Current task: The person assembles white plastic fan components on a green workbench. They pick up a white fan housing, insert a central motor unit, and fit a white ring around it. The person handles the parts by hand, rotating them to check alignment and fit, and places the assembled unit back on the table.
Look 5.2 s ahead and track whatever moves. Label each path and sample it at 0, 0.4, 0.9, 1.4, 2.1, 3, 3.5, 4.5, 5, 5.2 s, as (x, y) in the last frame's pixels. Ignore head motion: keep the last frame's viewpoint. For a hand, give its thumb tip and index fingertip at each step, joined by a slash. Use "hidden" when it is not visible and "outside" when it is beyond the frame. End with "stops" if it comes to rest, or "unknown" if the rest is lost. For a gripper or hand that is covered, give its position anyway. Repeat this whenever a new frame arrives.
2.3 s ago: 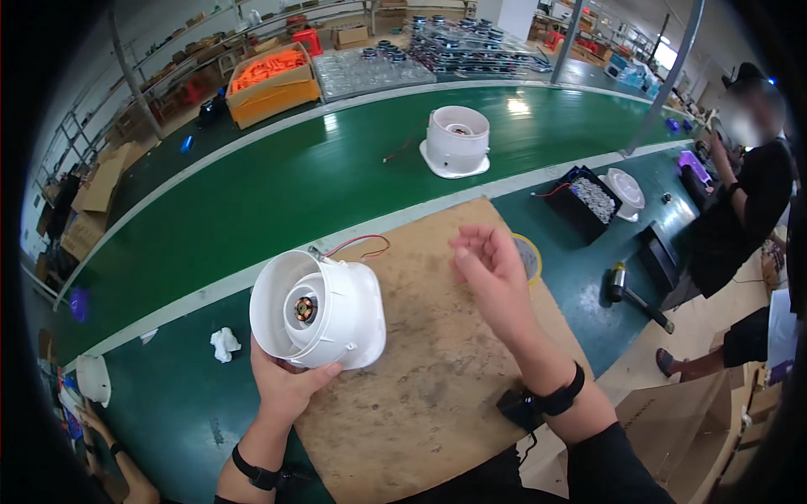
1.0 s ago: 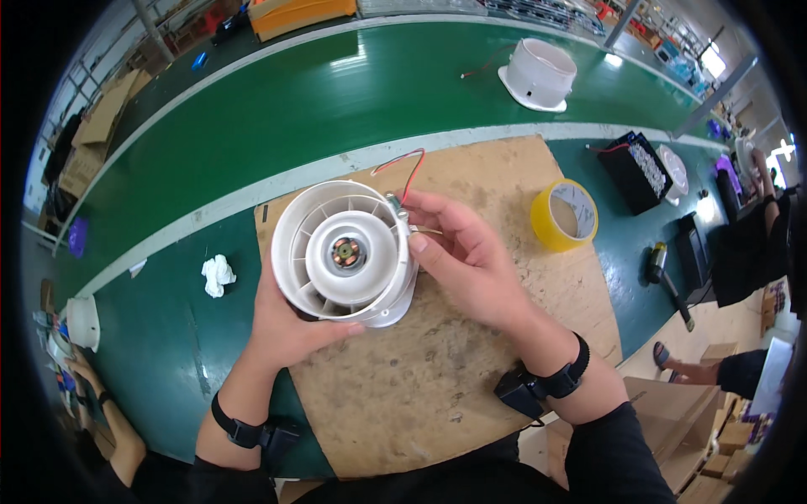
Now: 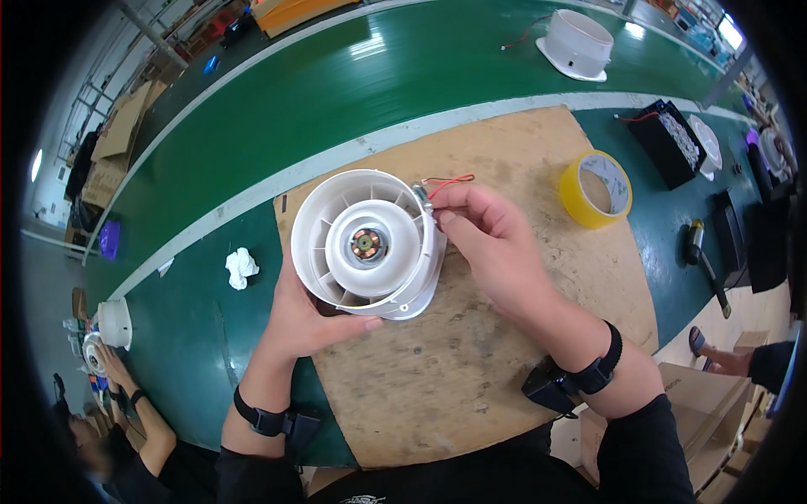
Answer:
white fan housing with copper motor: (371, 247) (372, 246) (382, 255) (381, 265) (387, 272) (397, 276) (402, 276) (344, 234) (300, 230) (300, 230)
white plastic ring with red wire: (363, 241) (370, 243) (387, 254) (392, 265) (400, 274) (413, 278) (415, 278) (270, 201) hidden hidden
left hand: (381, 323)/(333, 215) (391, 325)/(337, 208) (409, 333)/(327, 214) (417, 332)/(316, 221) (417, 324)/(313, 229) (424, 325)/(322, 229) (422, 322)/(325, 226) (230, 271)/(299, 201) (244, 272)/(336, 222) (251, 279)/(337, 230)
right hand: (446, 214)/(428, 204) (445, 215)/(437, 208) (454, 210)/(441, 205) (509, 250)/(471, 236) (446, 287)/(426, 255) (448, 292)/(450, 265) (442, 288)/(445, 262) (478, 218)/(474, 209) (422, 292)/(416, 269) (418, 284)/(410, 258)

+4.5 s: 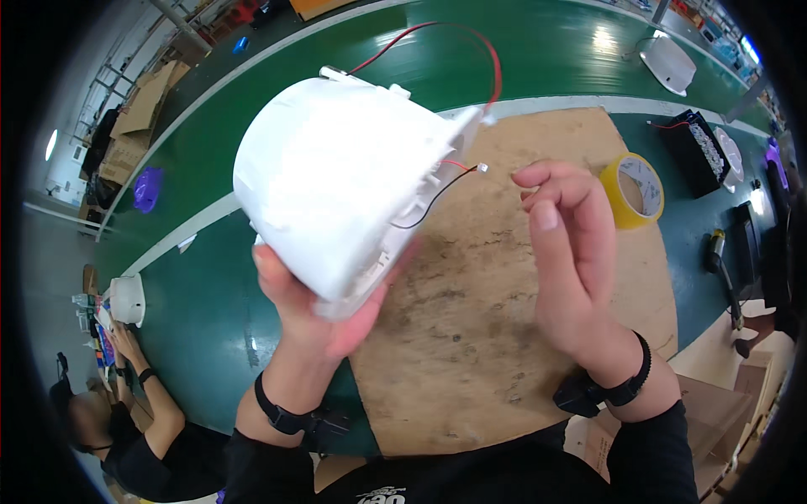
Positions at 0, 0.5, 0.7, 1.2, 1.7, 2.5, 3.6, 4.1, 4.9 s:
white fan housing with copper motor: (397, 214) (351, 207) (353, 208) (355, 214) (403, 238) (431, 220) (442, 239) stops
white plastic ring with red wire: (322, 176) hidden hidden hidden (394, 243) (351, 191) (447, 234) stops
left hand: (277, 245)/(347, 180) (288, 248)/(389, 202) (296, 256)/(391, 210) (292, 258)/(389, 215) (320, 260)/(429, 233) (327, 270)/(328, 187) (468, 315)/(389, 192) (472, 322)/(385, 186) (469, 319)/(391, 194)
right hand: (535, 206)/(530, 198) (477, 275)/(481, 250) (473, 267)/(477, 239) (465, 278)/(470, 245) (492, 259)/(509, 242) (534, 198)/(533, 206) (524, 209)/(522, 202) (519, 216)/(520, 201) (516, 219)/(517, 201)

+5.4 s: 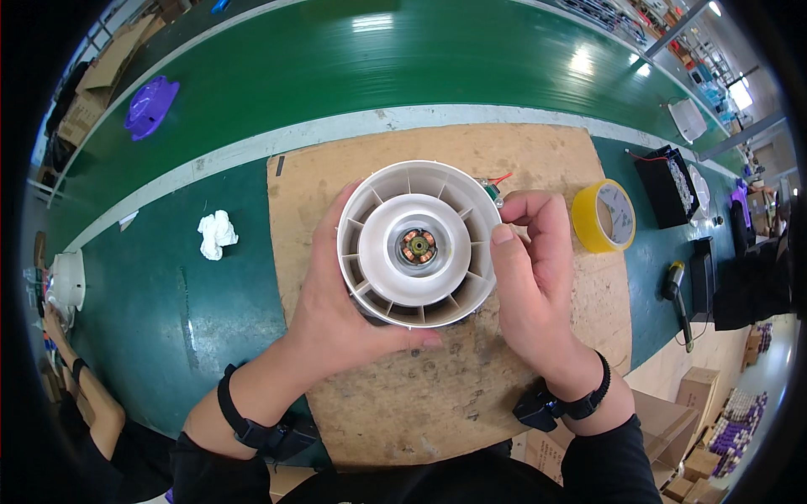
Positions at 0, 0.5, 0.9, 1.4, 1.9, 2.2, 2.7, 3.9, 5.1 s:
white fan housing with copper motor: (416, 247) (426, 240) (366, 215) (392, 217) (440, 253) (466, 252) (466, 213) (473, 237) (472, 236)
white plastic ring with red wire: (419, 243) (377, 215) (316, 135) (318, 158) (343, 203) (351, 190) (232, 239) (352, 210) (478, 231)
left hand: (434, 333)/(362, 190) (417, 317)/(366, 187) (253, 213)/(364, 172) (252, 235)/(348, 175) (308, 296)/(324, 208) (344, 303)/(341, 201) (271, 325)/(218, 231) (397, 297)/(303, 199) (483, 315)/(428, 176)
right hand: (499, 235)/(503, 214) (509, 228)/(513, 201) (412, 360)/(529, 182) (397, 373)/(550, 176) (455, 381)/(523, 137) (459, 333)/(514, 142) (489, 266)/(528, 133) (480, 311)/(525, 183) (486, 315)/(516, 187)

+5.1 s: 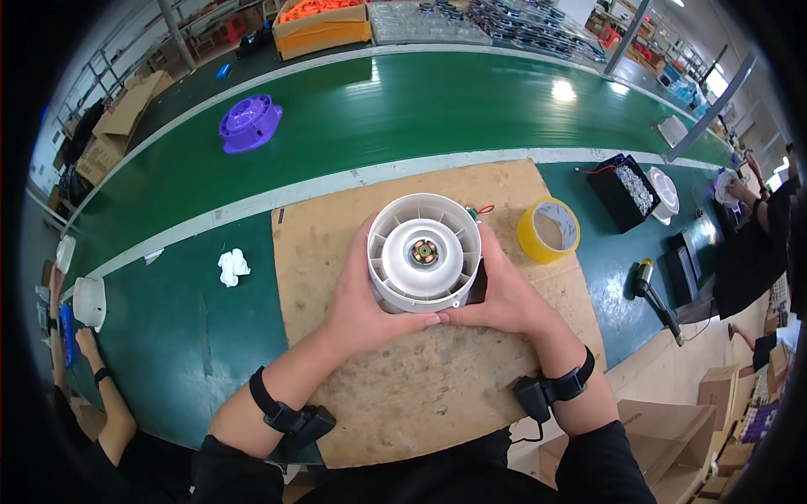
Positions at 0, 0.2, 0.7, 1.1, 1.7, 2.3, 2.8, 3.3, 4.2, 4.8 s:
right hand: (441, 318)/(457, 216) (446, 321)/(459, 214) (448, 311)/(466, 213) (451, 303)/(466, 207) (451, 307)/(462, 210) (453, 310)/(467, 215) (441, 318)/(471, 216) (430, 316)/(476, 213) (428, 310)/(476, 217) (427, 315)/(478, 224)

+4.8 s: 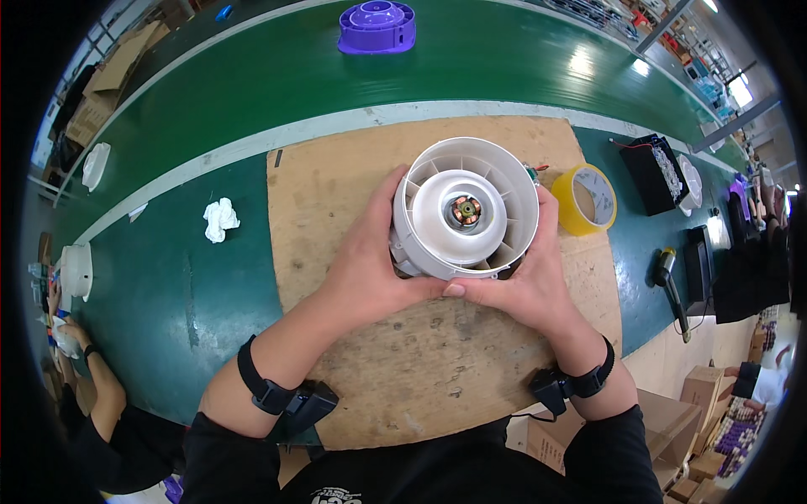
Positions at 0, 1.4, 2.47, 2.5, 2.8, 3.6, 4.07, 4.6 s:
white plastic ring with red wire: (467, 208) (454, 213) (455, 215) (455, 214) (466, 202) (468, 214) (379, 145) (462, 237)
left hand: (457, 288)/(408, 170) (410, 59)/(362, 10) (445, 60)/(400, 9) (445, 58)/(403, 11) (355, 177)/(390, 90) (466, 295)/(420, 165) (302, 213)/(336, 132) (309, 208)/(474, 188)
right hand: (452, 287)/(514, 183) (454, 290)/(495, 187) (454, 290)/(502, 181) (455, 289)/(506, 180) (462, 282)/(514, 171) (471, 295)/(507, 171) (465, 295)/(505, 172) (602, 251)/(569, 191)

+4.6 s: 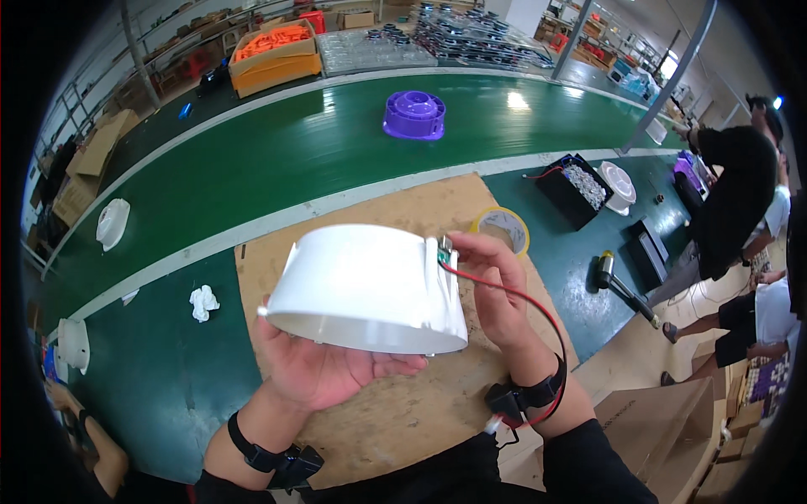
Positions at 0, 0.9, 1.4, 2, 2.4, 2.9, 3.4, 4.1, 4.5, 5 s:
white fan housing with copper motor: (384, 285) (386, 286) (386, 286) (386, 286) (386, 286) (386, 286) (386, 286) (401, 279) (393, 287) (384, 292)
white plastic ring with red wire: (366, 289) (386, 328) (400, 339) (334, 244) (285, 219) (385, 274) (330, 242) (281, 247) stops
left hand: (260, 281)/(375, 253) (273, 307)/(371, 287) (383, 434)/(332, 263) (342, 319)/(267, 231) (295, 253)/(255, 239) (403, 334)/(325, 240) (341, 289)/(287, 240) (291, 270)/(252, 248) (396, 348)/(329, 257) (397, 349)/(332, 256)
right hand: (486, 274)/(452, 236) (483, 304)/(462, 293) (482, 292)/(466, 274) (499, 236)/(461, 219) (478, 241)/(456, 223) (454, 253)/(429, 239) (424, 295)/(434, 234) (414, 329)/(441, 222) (414, 342)/(434, 224) (410, 345)/(431, 223)

